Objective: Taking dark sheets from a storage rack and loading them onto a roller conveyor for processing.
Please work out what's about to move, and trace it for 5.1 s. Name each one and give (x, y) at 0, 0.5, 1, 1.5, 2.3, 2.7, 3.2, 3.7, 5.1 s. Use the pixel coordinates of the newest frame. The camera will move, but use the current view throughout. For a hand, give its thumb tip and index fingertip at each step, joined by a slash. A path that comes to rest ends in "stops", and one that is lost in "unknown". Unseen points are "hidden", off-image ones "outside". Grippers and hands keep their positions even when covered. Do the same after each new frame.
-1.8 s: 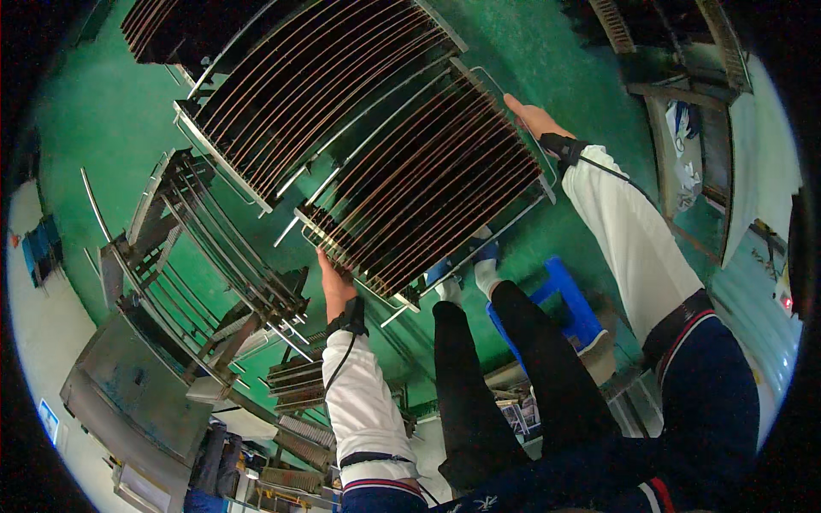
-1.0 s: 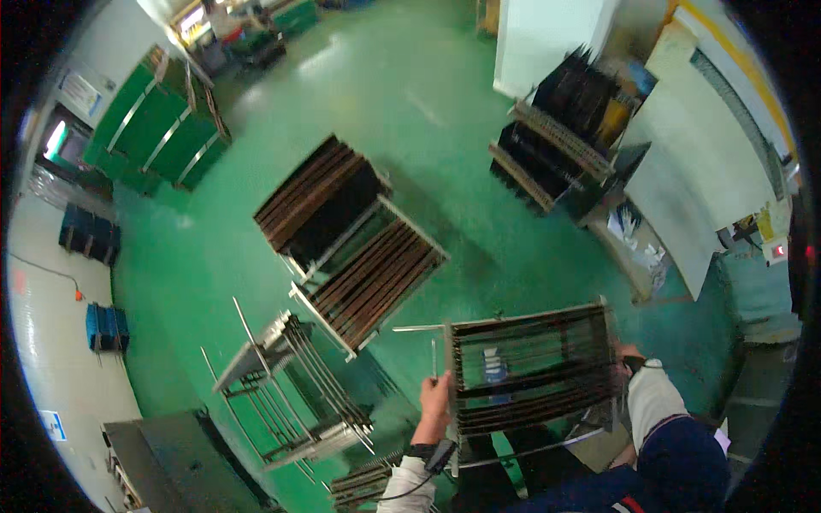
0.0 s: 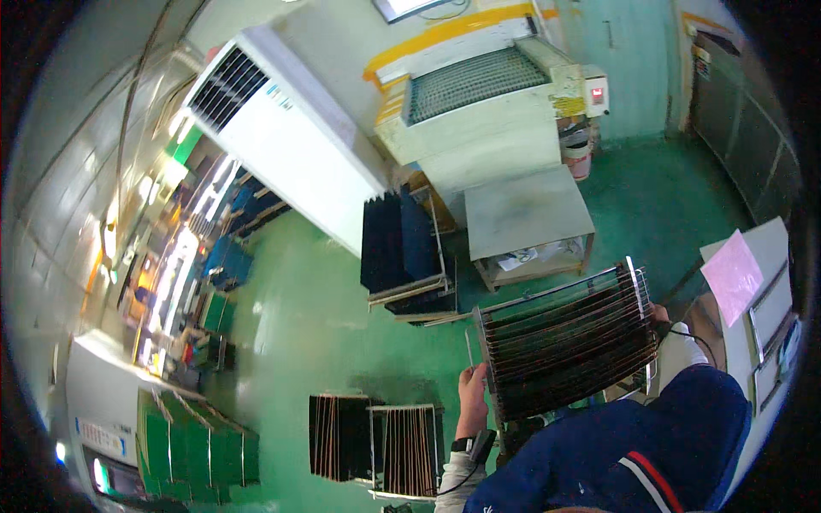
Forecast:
metal slotted sheet rack: (564, 346) (552, 298) (542, 244) (522, 218) (516, 206) (509, 195) (514, 208) (513, 196) (512, 185)
dark copper-edged sheet: hidden hidden hidden hidden hidden hidden hidden (505, 170) (435, 95)
dark copper-edged sheet: hidden hidden hidden hidden hidden hidden hidden (500, 150) (484, 75)
left hand: (480, 365)/(479, 368) (462, 277)/(463, 278) (461, 218)/(459, 223) (456, 200)/(457, 203) (454, 204)/(455, 209) (458, 217)/(458, 222) (454, 237)/(454, 241) (473, 214)/(474, 220) (449, 111)/(437, 105)
right hand: (641, 303)/(642, 305) (644, 275)/(642, 285) (626, 225)/(625, 234) (588, 181)/(593, 190) (583, 183)/(588, 188) (538, 172)/(537, 167) (540, 190)/(537, 187) (531, 164)/(533, 164) (508, 94)/(509, 85)

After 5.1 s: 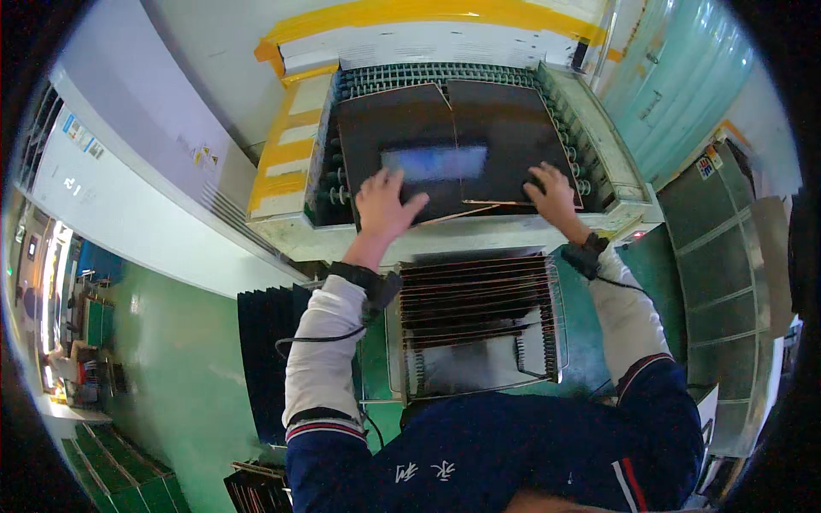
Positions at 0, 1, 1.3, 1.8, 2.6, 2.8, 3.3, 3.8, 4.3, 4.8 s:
dark copper-edged sheet: (398, 147) (404, 116) (405, 114) (403, 112) hidden hidden hidden hidden (398, 80) (398, 80)
dark copper-edged sheet: (509, 141) (506, 113) (504, 112) (503, 110) hidden hidden hidden (494, 79) stops
dark copper-edged sheet: hidden hidden hidden hidden hidden hidden hidden (475, 330) (478, 304) (458, 261)
dark copper-edged sheet: hidden hidden hidden hidden hidden hidden hidden (480, 331) (491, 305) (521, 214)
left hand: (418, 198)/(396, 169) (410, 156)/(397, 129) (410, 155)/(398, 126) (411, 151)/(399, 124) (395, 363)/(394, 360) (404, 376)/(401, 373) (421, 397)/(417, 393) (432, 387)/(425, 385) (442, 369)/(434, 367) (432, 358)/(433, 355)
right hand: (530, 188)/(536, 168) (516, 147)/(525, 132) (519, 147)/(527, 132) (516, 140)/(524, 126) (507, 345)/(504, 333) (513, 350)/(508, 335) (514, 347)/(509, 331) (510, 333)/(511, 332) (554, 296)/(559, 292) (533, 245)/(524, 246)

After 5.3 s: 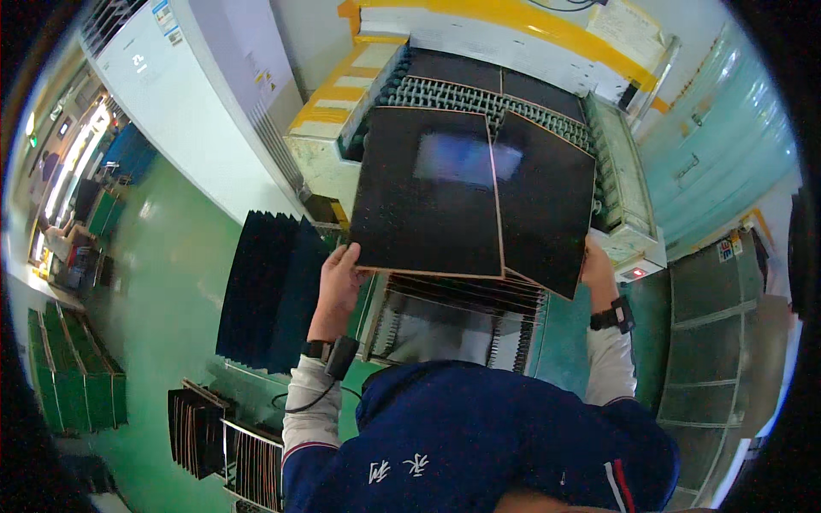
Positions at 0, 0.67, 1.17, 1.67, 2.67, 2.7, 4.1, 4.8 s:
dark copper-edged sheet: (427, 192) (438, 146) (446, 124) (447, 119) (436, 145) stops
dark copper-edged sheet: (545, 199) (542, 186) (544, 170) (543, 164) (538, 114) stops
dark copper-edged sheet: hidden hidden hidden hidden (454, 304) (452, 305) (438, 311) (438, 311)
left hand: (356, 250)/(360, 248) (348, 202)/(351, 202) (363, 181)/(369, 182) (364, 176)/(370, 179) (366, 332)/(369, 328) stops
right hand: (582, 236)/(569, 232) (584, 265)/(574, 265) (580, 240)/(572, 240) (579, 232)/(572, 233) (490, 314)/(492, 307) (490, 315)/(491, 307) (494, 316)/(497, 312) (495, 317)/(499, 310)

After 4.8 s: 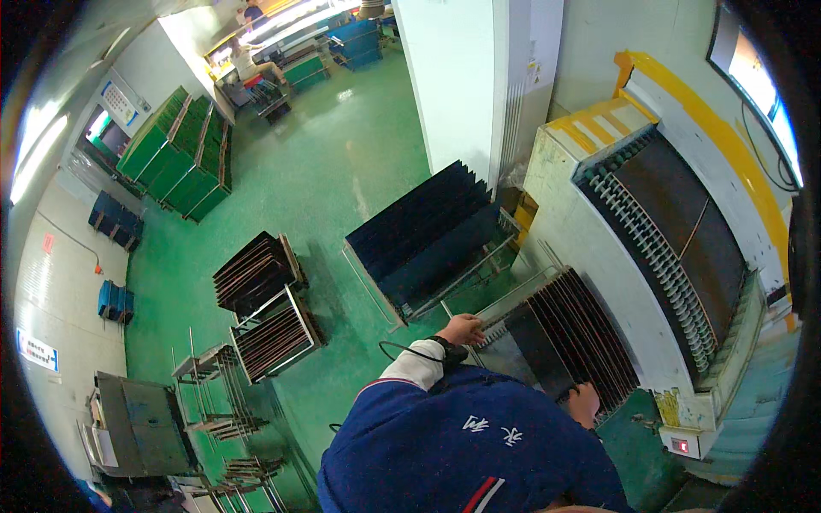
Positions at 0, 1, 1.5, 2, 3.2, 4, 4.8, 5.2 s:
dark copper-edged sheet: (539, 353) (559, 345) (604, 337) (635, 326) (640, 271) (647, 242) (653, 228) (656, 228)
dark copper-edged sheet: (552, 348) (569, 342) (620, 342) (650, 330) (647, 277) (694, 333) (705, 311) (706, 305)
left hand: (480, 320)/(482, 322) (474, 321)/(475, 323) (521, 361)/(528, 364) (527, 420)/(537, 426) (559, 268)/(569, 274) (578, 252)/(578, 258) (587, 235)/(588, 241) (590, 230)/(589, 239)
right hand: (572, 393)/(578, 391) (582, 391)/(587, 395) (641, 410)/(642, 407) (646, 393)/(643, 388) (657, 324)/(651, 320) (661, 418)/(654, 417) (678, 382)/(671, 383) (683, 379)/(674, 377)

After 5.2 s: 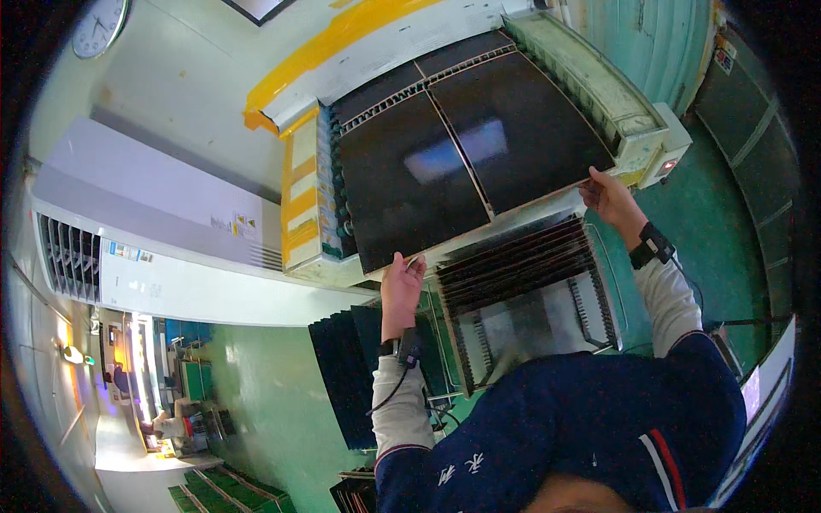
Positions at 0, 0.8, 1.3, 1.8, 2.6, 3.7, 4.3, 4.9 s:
dark copper-edged sheet: (410, 180) (393, 111) stops
dark copper-edged sheet: (517, 132) (473, 62) stops
dark copper-edged sheet: hidden hidden hidden (516, 295) (517, 288) (471, 241) (468, 268) (473, 263)
dark copper-edged sheet: hidden hidden hidden (519, 290) (520, 283) (479, 231) (508, 201) (553, 214)
left hand: (395, 255)/(404, 258) (429, 344)/(437, 340) (449, 380)/(457, 376) (452, 377)/(459, 375) (454, 374)/(461, 371) (469, 353)/(477, 347) (448, 364)/(447, 355) (425, 355)/(427, 349)
right hand: (594, 167)/(588, 179) (552, 271)/(552, 269) (567, 289)/(565, 274) (567, 290)/(563, 276) (555, 287)/(555, 285) (549, 233)/(551, 236) (551, 252)/(540, 261) (591, 242)/(575, 248)

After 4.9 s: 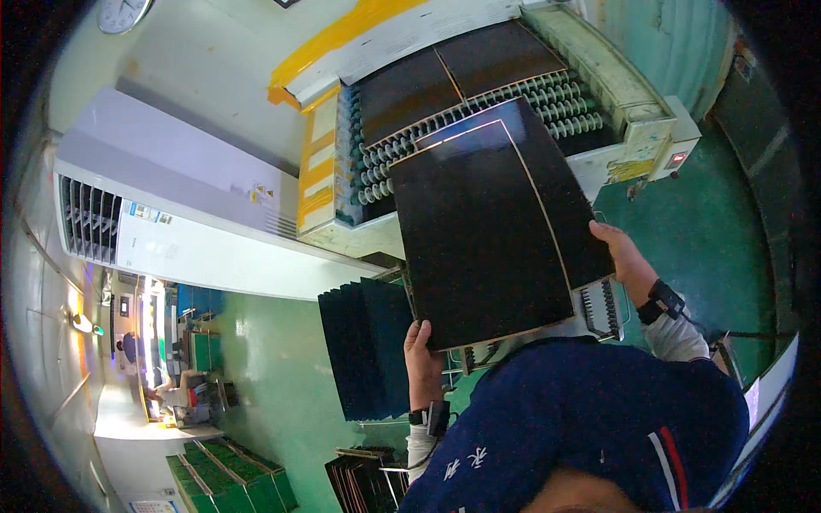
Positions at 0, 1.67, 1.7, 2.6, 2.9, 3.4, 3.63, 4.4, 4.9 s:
dark copper-edged sheet: (478, 237) (436, 189) (436, 189) (429, 171) (429, 168) (426, 157) (426, 157) hidden hidden
dark copper-edged sheet: (558, 192) (551, 147) (551, 147) (546, 132) (539, 128) (536, 120) (533, 117) hidden hidden
left hand: (427, 323)/(429, 319) (388, 281)/(389, 272) (388, 279)/(389, 271) (383, 261)/(386, 260) (379, 258)/(385, 254) (392, 286)/(398, 274) (411, 313)/(417, 301) (446, 351)/(452, 345) (455, 364)/(461, 357)
right hand: (594, 222)/(578, 227) (621, 194)/(615, 186) (621, 194)/(614, 185) (614, 176)/(607, 177) (608, 166)/(604, 168) (602, 158)/(601, 163) (598, 156)/(596, 166) (562, 233)/(561, 230) (558, 269)/(552, 254)

